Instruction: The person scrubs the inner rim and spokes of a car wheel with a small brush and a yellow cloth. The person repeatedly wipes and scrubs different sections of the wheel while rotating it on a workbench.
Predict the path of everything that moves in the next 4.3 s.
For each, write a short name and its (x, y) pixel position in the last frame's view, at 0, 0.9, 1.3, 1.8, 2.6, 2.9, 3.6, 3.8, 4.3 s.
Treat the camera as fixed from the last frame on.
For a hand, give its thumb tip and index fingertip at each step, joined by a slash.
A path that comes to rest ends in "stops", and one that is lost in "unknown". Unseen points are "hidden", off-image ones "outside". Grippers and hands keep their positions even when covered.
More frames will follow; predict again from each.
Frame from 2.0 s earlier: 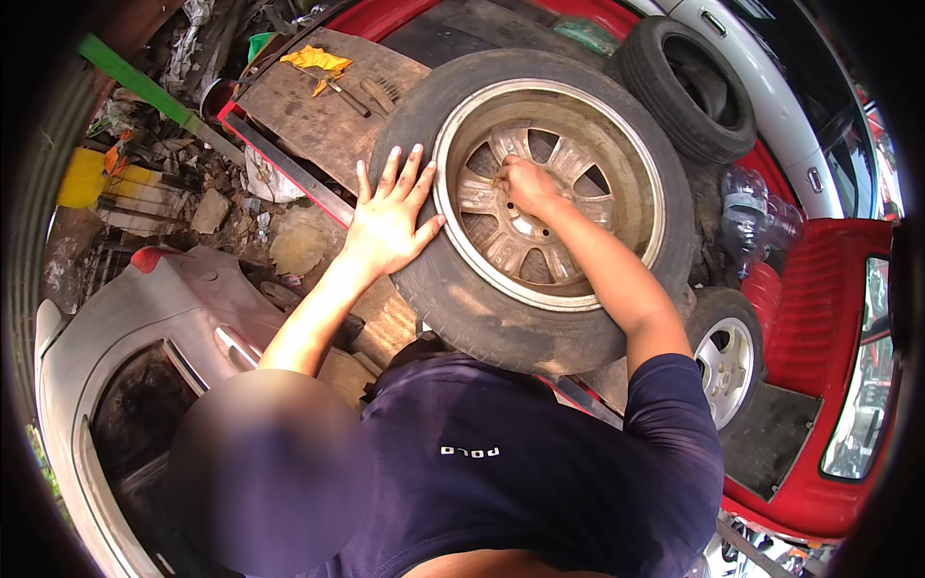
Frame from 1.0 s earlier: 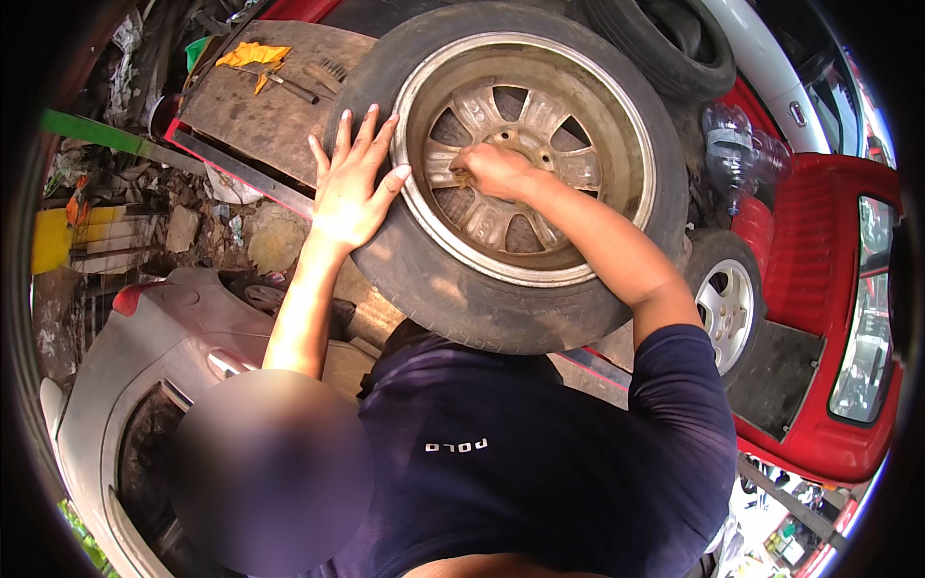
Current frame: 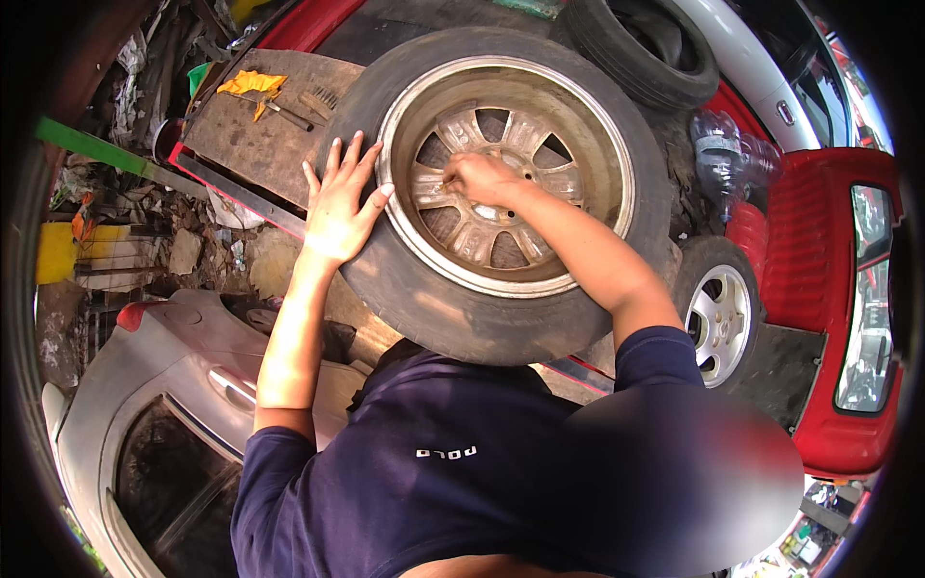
car wheel with dirty alloy rim: (496, 191) (465, 176) (446, 162) (461, 162) (495, 186) (491, 182) (484, 183) (482, 185) (474, 194)
small dirty yellow cloth scrap: (451, 184) (529, 127) (544, 154) (507, 152) (624, 172) (616, 179) (613, 257) (612, 268) (572, 280)
left hand: (391, 188)/(376, 143) (367, 152)/(368, 105) (373, 166)/(386, 121) (378, 165)/(388, 125) (461, 100)/(478, 91) (461, 99)/(478, 89) (462, 96)/(479, 86) (455, 95)/(472, 88) (415, 152)/(433, 138)
right hand: (455, 186)/(449, 182) (526, 126)/(533, 124) (534, 155)/(539, 152) (510, 163)/(507, 157) (624, 171)/(630, 173) (618, 181)/(624, 182) (614, 263)/(622, 259) (611, 277)/(620, 272) (574, 291)/(585, 284)

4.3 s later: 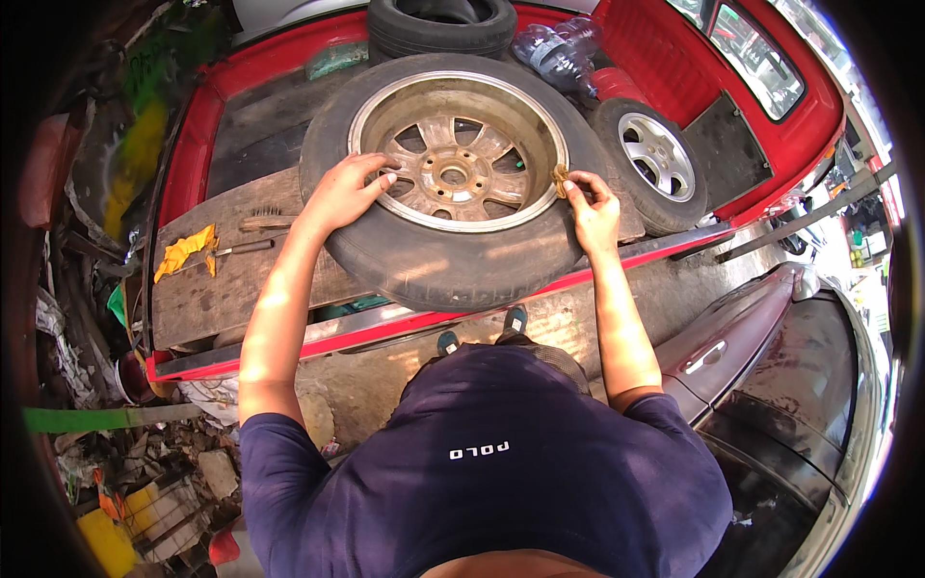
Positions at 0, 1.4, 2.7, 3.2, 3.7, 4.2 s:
car wheel with dirty alloy rim: (455, 176) (458, 165) (456, 165) (450, 170) (439, 172) (437, 178)
small dirty yellow cloth scrap: (559, 179) (543, 208) (482, 233) (548, 219) (554, 210) (506, 140)
left hand: (393, 178)/(394, 163) (435, 209)/(424, 195) (398, 193)/(394, 179) (438, 222)/(422, 208) (445, 228)/(422, 201) (359, 209)/(343, 184)
right hand: (567, 183)/(568, 176) (546, 213)/(549, 207) (492, 241)/(493, 234) (552, 223)/(554, 216) (561, 213)/(563, 206) (521, 143)/(521, 134)

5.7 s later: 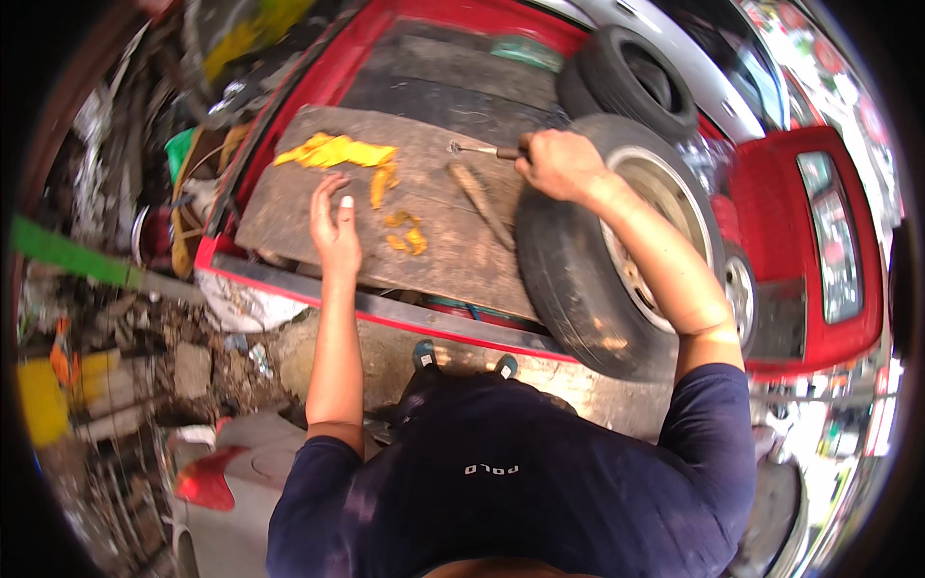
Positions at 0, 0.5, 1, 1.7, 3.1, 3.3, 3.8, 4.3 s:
car wheel with dirty alloy rim: (624, 249) (646, 256) (632, 253) (619, 252) stops
metal scraper tool with dark handle: (494, 150) (681, 222) (650, 202) (649, 204) stops
left hand: (348, 198)/(346, 182) (584, 144)/(581, 128) (634, 152)/(627, 167) (628, 174)/(609, 186) (629, 161)/(610, 171) stops
right hand: (517, 162)/(533, 159) (678, 228)/(681, 219) (644, 213)/(637, 206) (644, 207)/(643, 205) (629, 210)/(629, 209) (627, 207)/(628, 210) (625, 205)/(624, 208) (635, 215)/(632, 217)

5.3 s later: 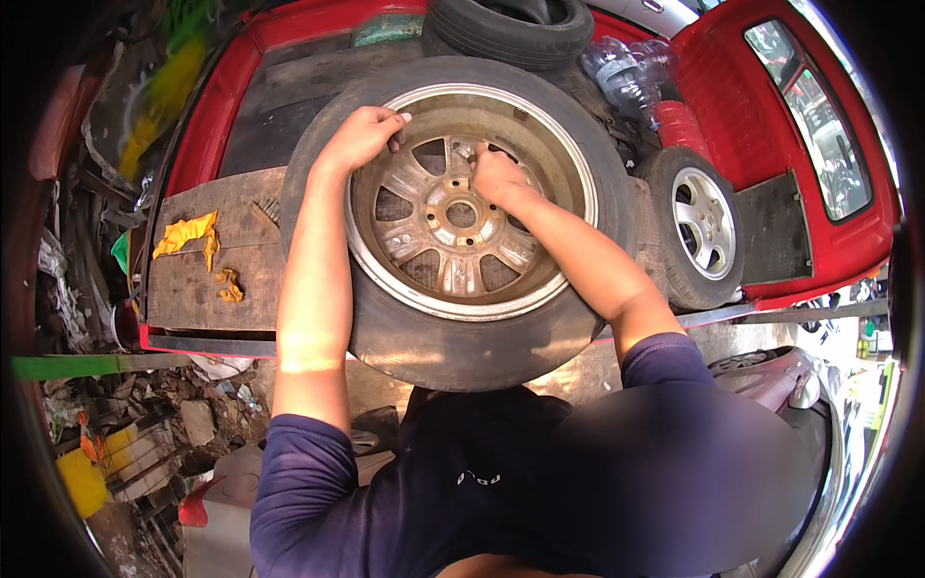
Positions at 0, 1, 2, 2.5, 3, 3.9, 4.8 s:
left hand: (408, 116)/(398, 140) (425, 117)/(415, 141) (423, 123)/(413, 147) (428, 123)/(416, 146) (433, 126)/(422, 149) (423, 122)/(410, 145) (412, 123)/(402, 145)
right hand: (475, 165)/(483, 157) (484, 157)/(484, 149) (490, 151)/(497, 148) stops

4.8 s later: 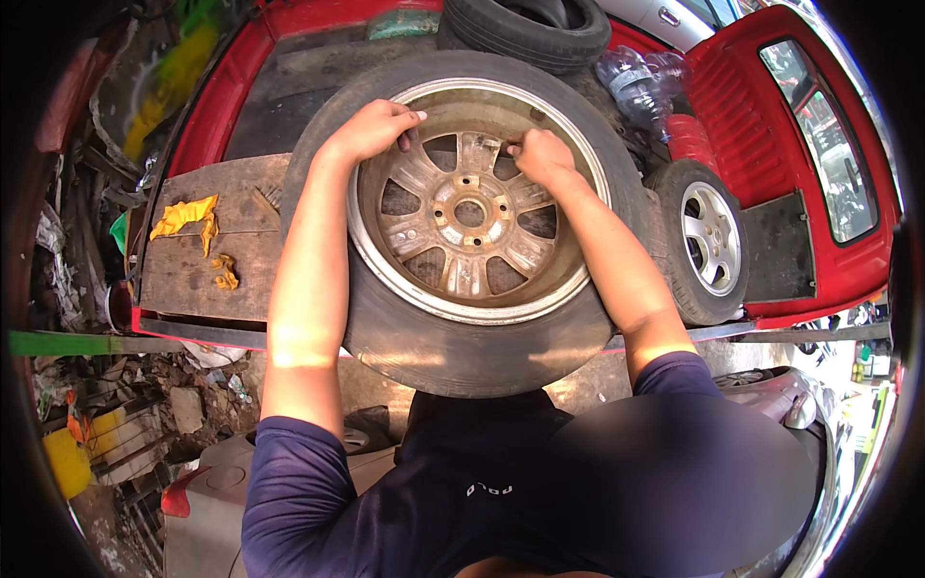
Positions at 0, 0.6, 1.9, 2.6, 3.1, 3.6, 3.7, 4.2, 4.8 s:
metal scraper tool with dark handle: (506, 143) (495, 150) (493, 157) (485, 152) (499, 149) (509, 145) (510, 142) (522, 149) (513, 150)
left hand: (426, 115)/(414, 138) (433, 118)/(419, 139) (433, 117)/(422, 139) (436, 119)/(421, 142) (436, 118)/(421, 142) (443, 119)/(430, 139) (446, 118)/(433, 139) (460, 119)/(444, 142) (464, 122)/(448, 143)
right hand: (506, 149)/(512, 148) (494, 158)/(490, 152) (497, 165)/(488, 156) (495, 160)/(490, 150) (497, 163)/(489, 155) (509, 161)/(504, 145) (513, 158)/(509, 141) (536, 158)/(540, 152) (518, 154)/(531, 160)

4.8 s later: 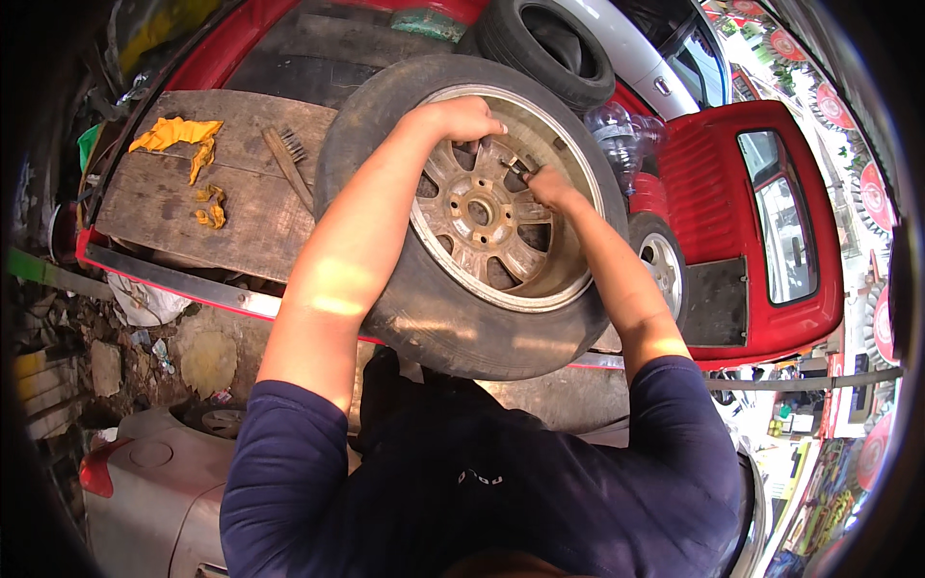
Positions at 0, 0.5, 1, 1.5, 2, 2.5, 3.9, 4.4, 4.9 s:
left hand: (507, 130)/(482, 144) (503, 133)/(479, 146) (498, 134)/(475, 148) (484, 134)/(465, 152) (475, 138)/(468, 144) (473, 135)/(465, 141) (462, 140)/(453, 146) (472, 140)/(458, 146) (482, 138)/(469, 144)
right hand: (524, 173)/(532, 181) (527, 179)/(520, 171) (523, 181)/(523, 178) (522, 175)/(523, 173) (525, 184)/(518, 177) (517, 177)/(518, 173) (509, 183)/(509, 176) (515, 183)/(515, 170) (506, 190)/(504, 187)

